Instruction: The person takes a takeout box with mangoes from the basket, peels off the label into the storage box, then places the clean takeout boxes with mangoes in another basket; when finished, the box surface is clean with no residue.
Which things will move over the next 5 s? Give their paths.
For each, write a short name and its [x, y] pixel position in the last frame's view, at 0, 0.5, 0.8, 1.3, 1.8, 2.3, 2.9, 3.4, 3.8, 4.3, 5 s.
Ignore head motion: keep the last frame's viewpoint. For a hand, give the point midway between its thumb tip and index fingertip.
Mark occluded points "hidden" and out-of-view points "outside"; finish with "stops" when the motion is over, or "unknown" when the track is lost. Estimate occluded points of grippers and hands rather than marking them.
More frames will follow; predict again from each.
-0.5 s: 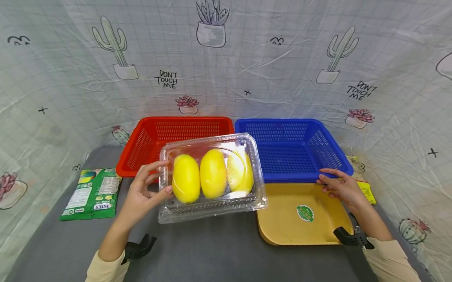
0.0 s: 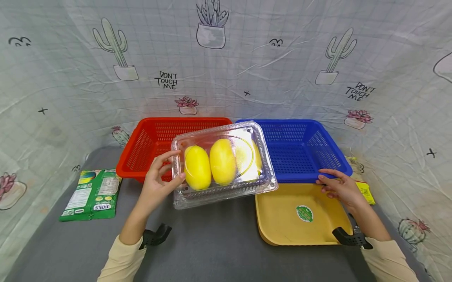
clear plastic box of three mangoes: [222, 163] [235, 153] [242, 146] [252, 139] [259, 135] [268, 135] [275, 138] [283, 142] [290, 148] [289, 152] [289, 154]
left hand: [180, 165] [193, 155] [201, 146] [214, 139] [224, 134] [237, 133] [251, 134] [263, 136] [272, 141] [272, 142] [268, 147]

